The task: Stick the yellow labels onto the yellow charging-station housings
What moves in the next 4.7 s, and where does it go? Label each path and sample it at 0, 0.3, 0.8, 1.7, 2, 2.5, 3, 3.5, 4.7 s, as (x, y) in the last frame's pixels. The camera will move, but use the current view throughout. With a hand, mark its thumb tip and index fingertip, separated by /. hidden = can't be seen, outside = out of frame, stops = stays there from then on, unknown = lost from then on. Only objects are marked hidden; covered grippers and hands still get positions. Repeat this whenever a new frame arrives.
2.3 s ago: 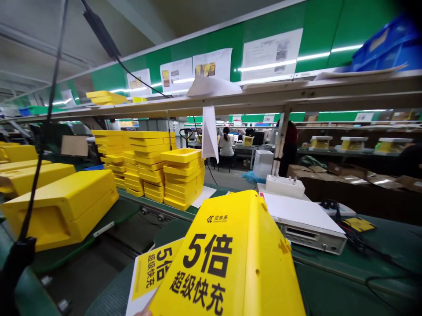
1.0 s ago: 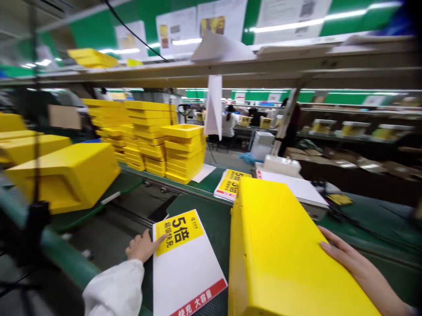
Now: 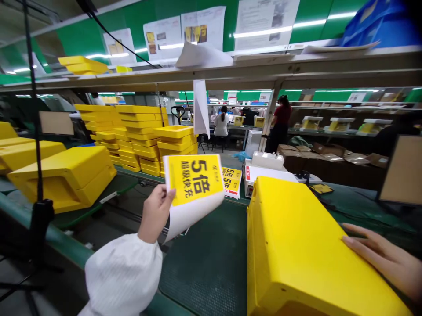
white backing sheet with red strip: (191, 197) (233, 235) (229, 255) (203, 256) (217, 269) stops
yellow printed label: (194, 178) (245, 183) (213, 195) (277, 142) (310, 198) (322, 174) (312, 187) (305, 210) (302, 207)
left hand: (174, 191)/(172, 194) (212, 196)/(215, 210) (226, 225)/(230, 227) (192, 231)/(185, 227) (261, 199)/(284, 224) (326, 211)/(312, 187) (288, 201)/(272, 207) (289, 217)/(273, 219) (290, 215)/(273, 217)

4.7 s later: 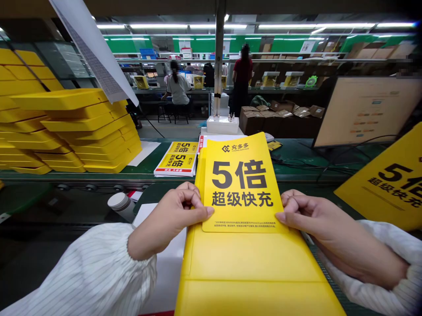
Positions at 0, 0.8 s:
left hand: (216, 208)/(196, 217) (212, 209)/(189, 202)
right hand: (271, 213)/(295, 226) (271, 214)/(291, 215)

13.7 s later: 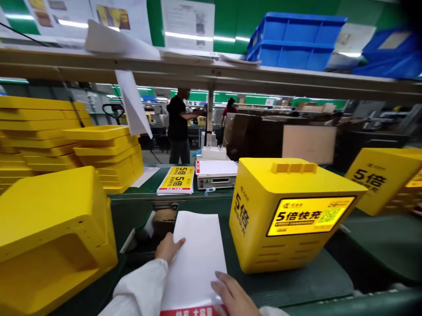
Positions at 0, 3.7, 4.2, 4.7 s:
yellow charging-station housing: (51, 237) hidden hidden (146, 221)
white backing sheet with red strip: (177, 179) (171, 179) (162, 175) (145, 167)
yellow printed label: (181, 171) (172, 170) hidden hidden
right hand: (222, 299)/(213, 279) (178, 197)/(177, 190) unknown

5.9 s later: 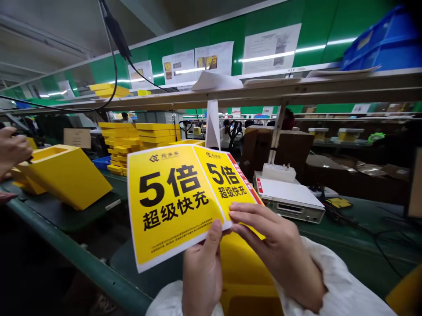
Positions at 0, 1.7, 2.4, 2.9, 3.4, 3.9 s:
white backing sheet with red strip: (191, 197) (204, 238) stops
yellow printed label: (171, 200) (315, 158) (252, 171) (245, 187) (246, 203) (245, 204)
left hand: (223, 222)/(200, 201) (181, 199)/(179, 198) (235, 188)/(230, 182) (229, 204)/(220, 212) (231, 216)/(218, 222) (231, 217)/(219, 223)
right hand: (239, 226)/(232, 218) (311, 166)/(306, 170) (277, 192)/(277, 195) (268, 206)/(274, 216) (268, 221)/(280, 227) (269, 222)/(281, 228)

